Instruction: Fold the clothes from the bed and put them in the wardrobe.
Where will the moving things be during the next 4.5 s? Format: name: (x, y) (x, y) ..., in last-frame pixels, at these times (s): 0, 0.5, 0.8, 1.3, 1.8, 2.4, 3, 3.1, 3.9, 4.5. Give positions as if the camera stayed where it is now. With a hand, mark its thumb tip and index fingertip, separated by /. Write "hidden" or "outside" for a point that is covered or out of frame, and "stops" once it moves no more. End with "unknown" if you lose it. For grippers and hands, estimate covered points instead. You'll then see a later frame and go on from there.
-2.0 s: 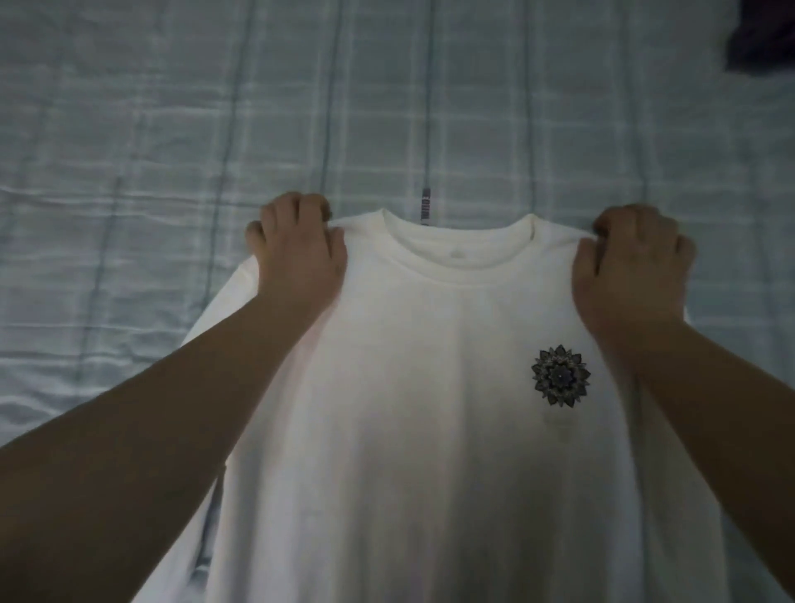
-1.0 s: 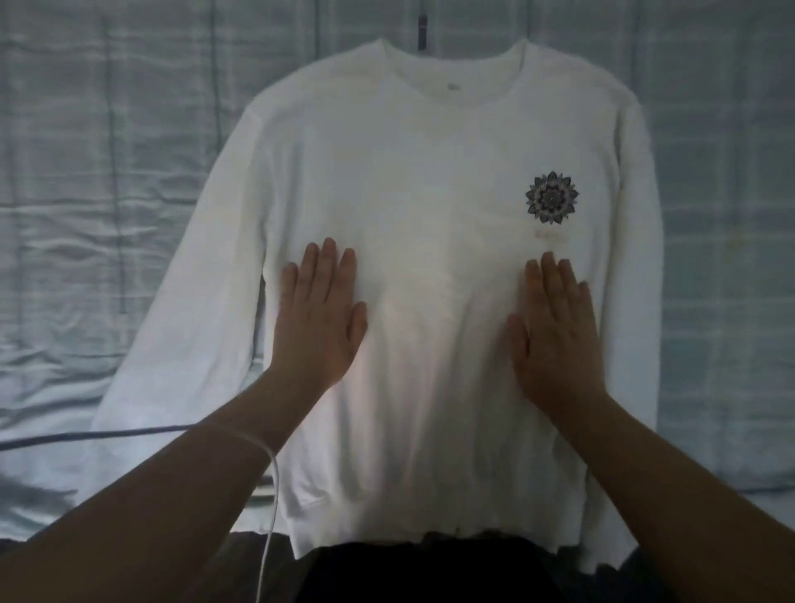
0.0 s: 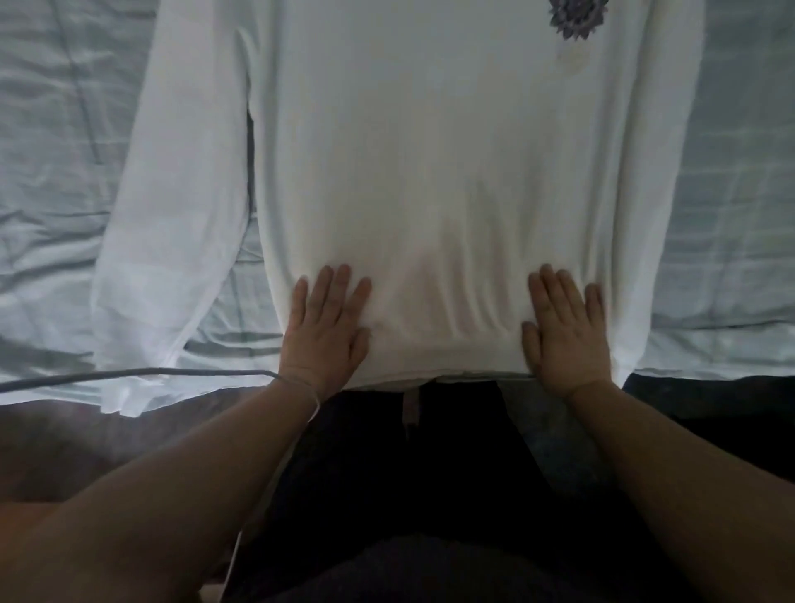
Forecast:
white sweatshirt with mandala print: (441, 137) (441, 137) (441, 137) (490, 145) (512, 127) (672, 66) (694, 53) (711, 54) outside (625, 83)
left hand: (362, 328)/(360, 281) (388, 283)/(385, 243) (501, 235)/(507, 233) (694, 235)/(708, 217) (768, 130)/(788, 131) outside outside outside outside outside
right hand: (529, 321)/(537, 277) (584, 299)/(580, 254) (661, 292)/(687, 271) (756, 268)/(753, 264) outside outside outside outside outside outside

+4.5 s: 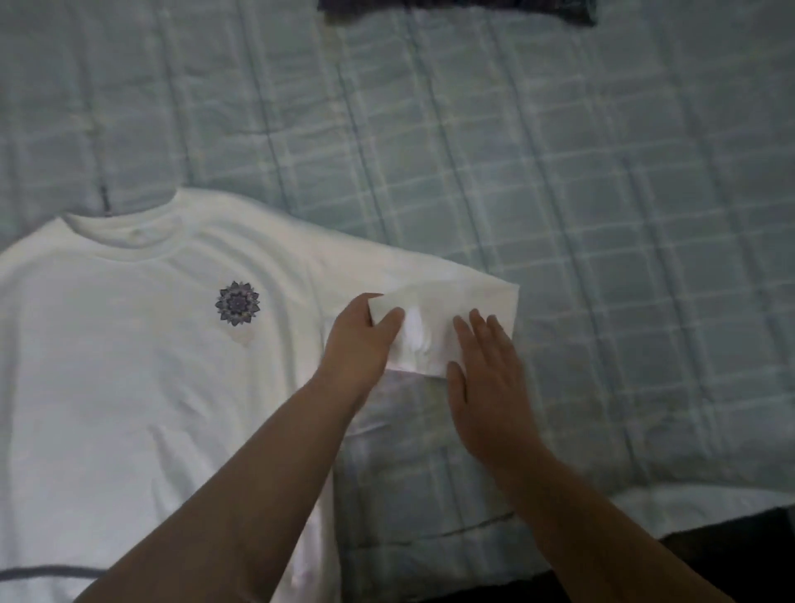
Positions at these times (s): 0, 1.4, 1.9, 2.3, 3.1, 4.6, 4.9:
white sweatshirt with mandala print: (161, 410) (157, 418) (70, 435) (32, 456) outside outside (5, 445)
left hand: (398, 309)/(398, 303) outside outside outside outside outside outside
right hand: (458, 364)/(461, 321) (314, 359)/(280, 297) (182, 391)/(170, 324) outside outside outside outside

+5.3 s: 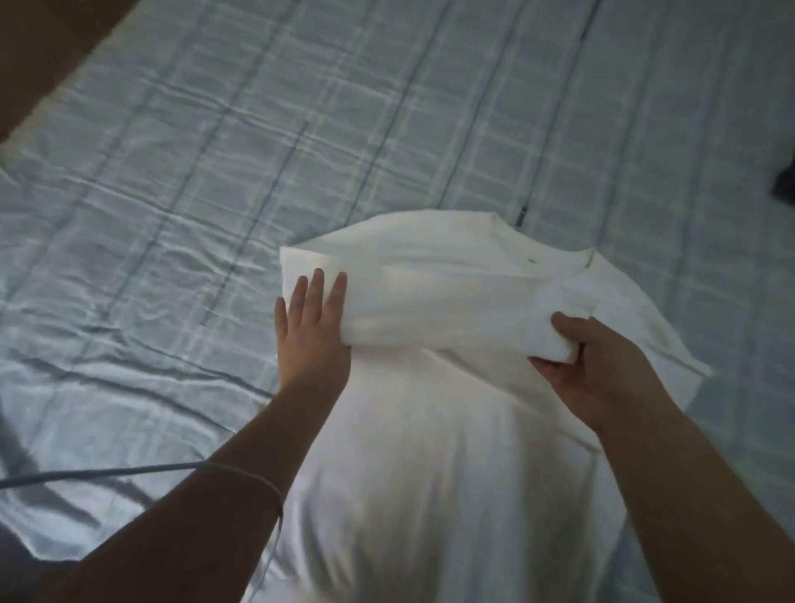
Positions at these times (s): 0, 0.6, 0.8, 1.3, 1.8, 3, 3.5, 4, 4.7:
white sweatshirt with mandala print: (472, 416) (475, 418) (469, 419) (467, 420) (467, 420) (467, 485) (484, 575) outside (526, 469)
left hand: (338, 350)/(337, 277) (337, 338)/(349, 288) (326, 339)/(341, 289) (339, 373)/(369, 318) (394, 331)/(399, 293) (258, 581)/(261, 585) outside outside (310, 357)/(321, 353)
right hand: (547, 320)/(548, 296) (667, 416)/(654, 420) (652, 416)/(647, 427) (619, 435)/(631, 407) (568, 401)/(596, 371) outside outside outside outside

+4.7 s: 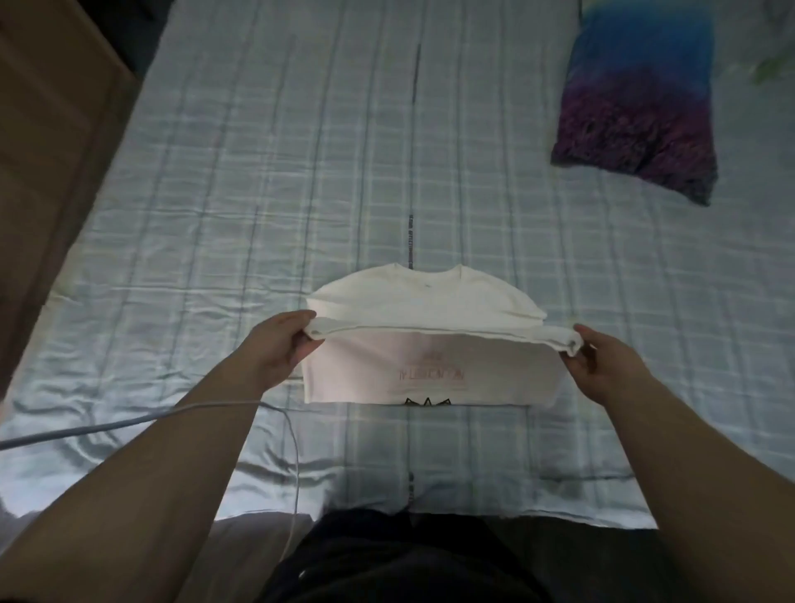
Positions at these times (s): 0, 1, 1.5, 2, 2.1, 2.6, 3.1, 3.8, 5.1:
white sweatshirt with mandala print: (431, 342) (433, 328) (428, 331) (430, 331) (429, 334) (420, 328) (431, 325) (416, 323) (372, 329)
left hand: (312, 319)/(317, 316) (345, 341)/(350, 318) (315, 375)/(314, 382) (310, 382)/(300, 382) (309, 379)/(303, 365) (468, 329)/(476, 326) (551, 314)/(518, 294) (518, 291)/(511, 279) (317, 366)/(298, 364)
right hand: (572, 332)/(568, 325) (528, 351)/(534, 337) (538, 386)/(538, 393) (546, 394)/(551, 387) (544, 392)/(554, 381) (544, 376)/(555, 373) (536, 373)/(540, 367) (508, 365)/(510, 347) (406, 402)/(403, 369)

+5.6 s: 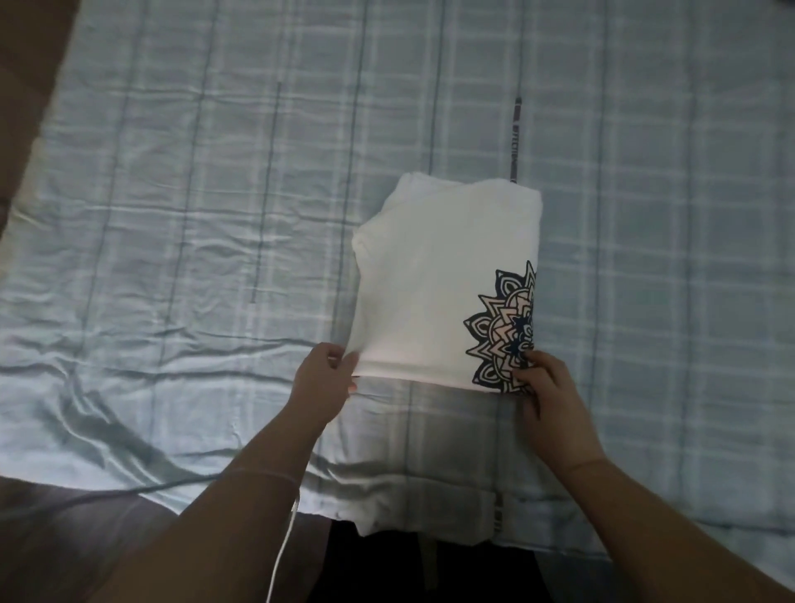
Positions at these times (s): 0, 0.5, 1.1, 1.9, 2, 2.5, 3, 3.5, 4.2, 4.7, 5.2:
white sweatshirt with mandala print: (447, 283) (449, 283) (449, 283) (449, 283) (449, 283) (453, 327) (463, 304) (455, 300) (452, 303) (459, 301) (562, 299)
left hand: (355, 352)/(349, 357) (444, 300)/(439, 258) (440, 295)/(433, 253) (379, 343)/(416, 281) (373, 341)/(416, 283) (390, 356)/(417, 331) (394, 286)/(380, 265) (380, 261)/(363, 270) (384, 283)/(351, 278) (401, 278)/(390, 291) (403, 273)/(406, 272)
right hand: (530, 399)/(516, 374) (493, 313)/(495, 273) (472, 309)/(487, 268) (503, 363)/(490, 308) (507, 361)/(491, 309) (553, 384)/(519, 343) (566, 257)/(531, 274) (545, 290)/(545, 298) (533, 285)/(539, 301) (539, 287)/(532, 286) (778, 240)/(781, 219)

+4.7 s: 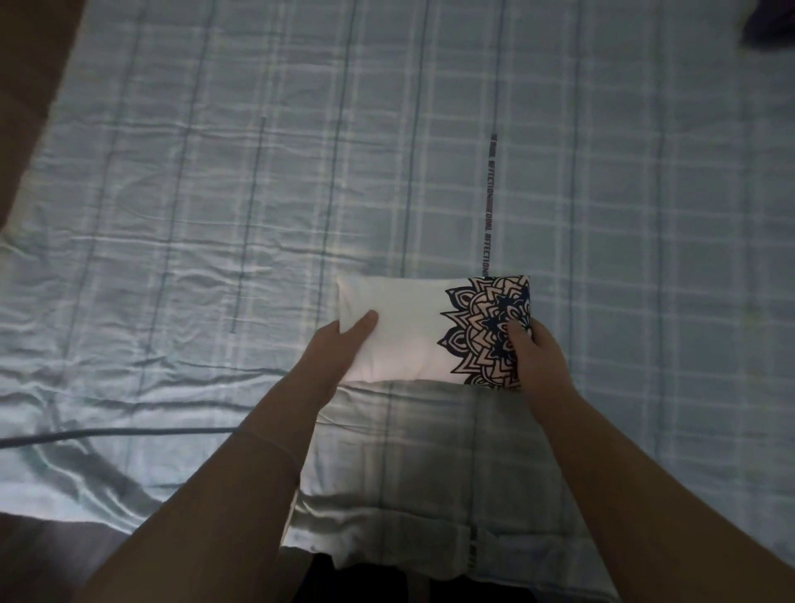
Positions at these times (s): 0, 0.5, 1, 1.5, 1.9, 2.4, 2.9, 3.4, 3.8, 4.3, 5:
white sweatshirt with mandala print: (435, 331) (505, 353) hidden hidden hidden hidden hidden hidden outside hidden hidden
left hand: (374, 311)/(367, 321) (335, 341)/(349, 331) unknown
right hand: (510, 320)/(505, 318) (695, 306)/(688, 292) unknown

